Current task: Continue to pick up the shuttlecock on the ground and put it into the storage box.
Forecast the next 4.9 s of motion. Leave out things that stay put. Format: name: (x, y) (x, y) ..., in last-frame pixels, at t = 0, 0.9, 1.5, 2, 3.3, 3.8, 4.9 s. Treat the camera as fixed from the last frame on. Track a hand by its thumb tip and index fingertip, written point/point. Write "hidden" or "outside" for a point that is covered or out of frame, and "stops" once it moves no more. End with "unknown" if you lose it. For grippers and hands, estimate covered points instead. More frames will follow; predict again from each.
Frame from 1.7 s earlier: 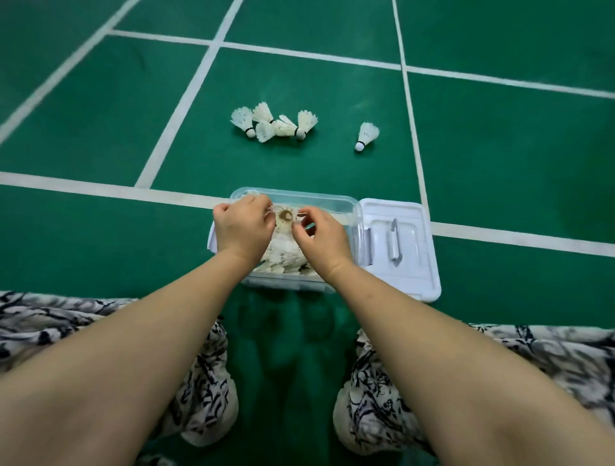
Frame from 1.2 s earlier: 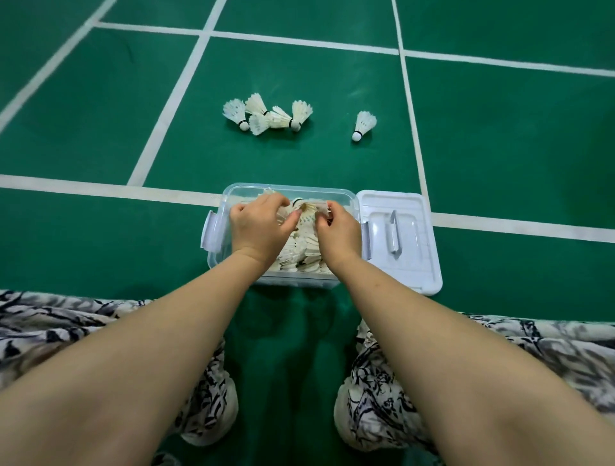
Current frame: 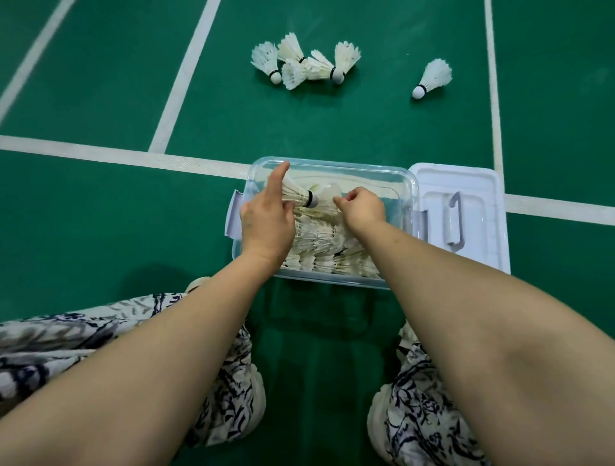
bunch of white shuttlecocks: (279, 67) (279, 67) (279, 67) (279, 67) (279, 67) (279, 67) (307, 84)
cream feather shuttlecock: (328, 197) (351, 206) (354, 196) (330, 203) (340, 199) stops
left hand: (286, 200)/(284, 161) (323, 214)/(342, 185) (296, 214)/(297, 172) (308, 221)/(292, 180) (280, 63)/(280, 59) (297, 76)/(274, 24) (305, 72)/(298, 80)
right hand: (337, 194)/(343, 201) (355, 217)/(362, 215) (376, 200)/(366, 211) (345, 195)/(354, 202) (338, 71)/(352, 48) (309, 84)/(327, 40) (325, 89)/(329, 71)

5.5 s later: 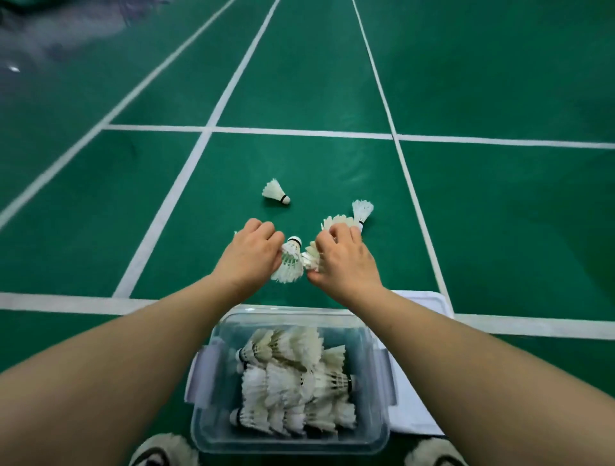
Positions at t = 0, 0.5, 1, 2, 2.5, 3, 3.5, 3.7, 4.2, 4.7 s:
bunch of white shuttlecocks: (285, 259) (274, 369) (269, 363) (273, 354) (267, 367) (256, 360) (265, 358) (269, 357) (275, 372) (304, 397)
bunch of cream shuttlecocks: (327, 240) (328, 355) (337, 352) (316, 364) (306, 404) (271, 407) (259, 418) hidden hidden hidden
left hand: (277, 252)/(266, 256) (261, 357)/(251, 352) (249, 359)/(241, 362) (258, 348)/(250, 344) (249, 357)/(239, 351) (234, 352)/(226, 346) (247, 345)/(240, 340) (249, 346)/(243, 340) (256, 362)/(249, 357) (297, 405)/(274, 399)
right hand: (310, 267)/(320, 248) (313, 353)/(339, 352) (339, 334)/(347, 350) (327, 340)/(347, 348) (319, 390)/(314, 391) (280, 413)/(277, 416) (256, 414)/(260, 421) (246, 408)/(259, 418) (270, 406)/(289, 399) (322, 386)/(312, 391)

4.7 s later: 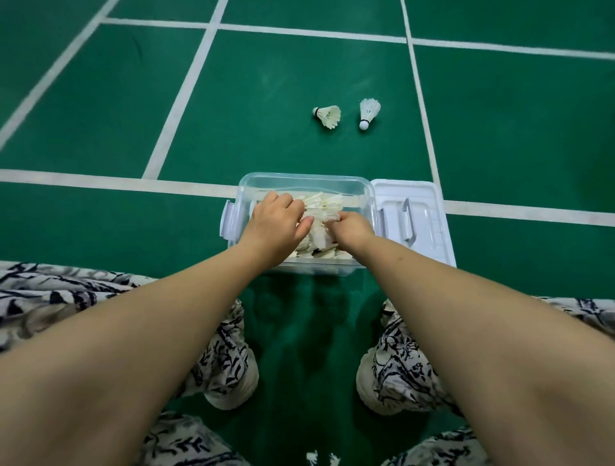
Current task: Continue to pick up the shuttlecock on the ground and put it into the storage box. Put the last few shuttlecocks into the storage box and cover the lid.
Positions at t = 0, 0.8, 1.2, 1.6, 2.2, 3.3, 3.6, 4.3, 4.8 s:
bunch of white shuttlecocks: (315, 229) (291, 236) (293, 234) (313, 227) (317, 233) (304, 255) (304, 255) hidden hidden
left hand: (312, 213)/(293, 220) (286, 189)/(287, 196) (291, 192)/(291, 198) (305, 198)/(305, 203) (318, 186)/(311, 182) (299, 134)/(311, 136) (318, 109)/(322, 111) (327, 130)/(327, 115) (319, 127)/(326, 109)
right hand: (330, 221)/(321, 227) (301, 245)/(303, 247) (301, 242)/(304, 233) (304, 240)/(302, 218) (315, 234)/(326, 242) (350, 162)/(353, 158) (344, 124)/(359, 111) (348, 118)/(361, 92) (364, 122)/(357, 109)

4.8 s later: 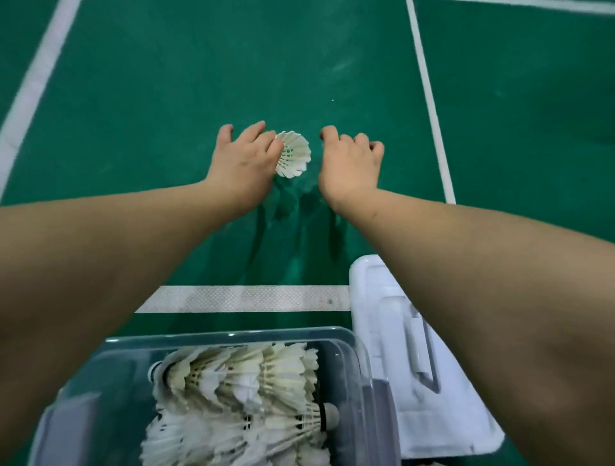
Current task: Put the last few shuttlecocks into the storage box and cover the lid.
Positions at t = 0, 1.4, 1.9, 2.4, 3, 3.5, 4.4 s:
cream feather shuttlecock: (289, 154) outside outside outside outside outside hidden
white feather shuttlecock: (344, 159) outside outside hidden hidden hidden hidden
left hand: (264, 172)/(273, 136) outside outside/(223, 455) outside/(249, 438) outside/(327, 422) outside/(266, 410) outside/(247, 440)
right hand: (343, 161)/(329, 135) outside outside outside outside outside outside

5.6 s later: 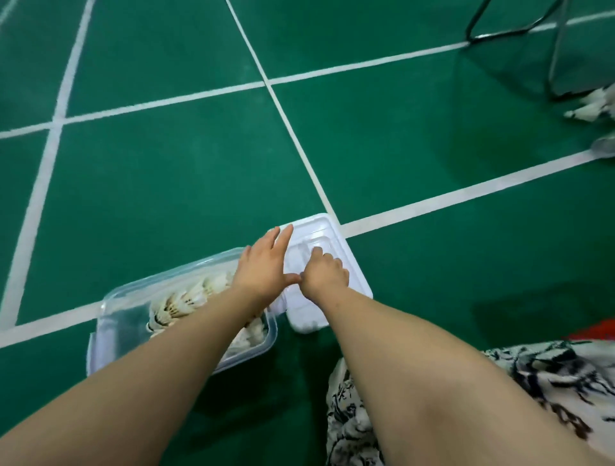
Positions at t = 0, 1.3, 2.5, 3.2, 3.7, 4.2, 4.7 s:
white box lid with handle: (319, 272) (246, 219) (190, 321) (197, 318) stops
left hand: (303, 274)/(287, 222) (262, 261)/(249, 230) (148, 322)/(119, 309) (137, 335)/(118, 314) (107, 337)/(77, 363) (104, 337)/(84, 359) (106, 337)/(117, 363)
right hand: (303, 274)/(316, 253) (227, 198)/(238, 215) (164, 310)/(185, 316) (208, 292)/(210, 264) (233, 294)/(286, 278) (254, 281)/(279, 284) (257, 280)/(272, 289)

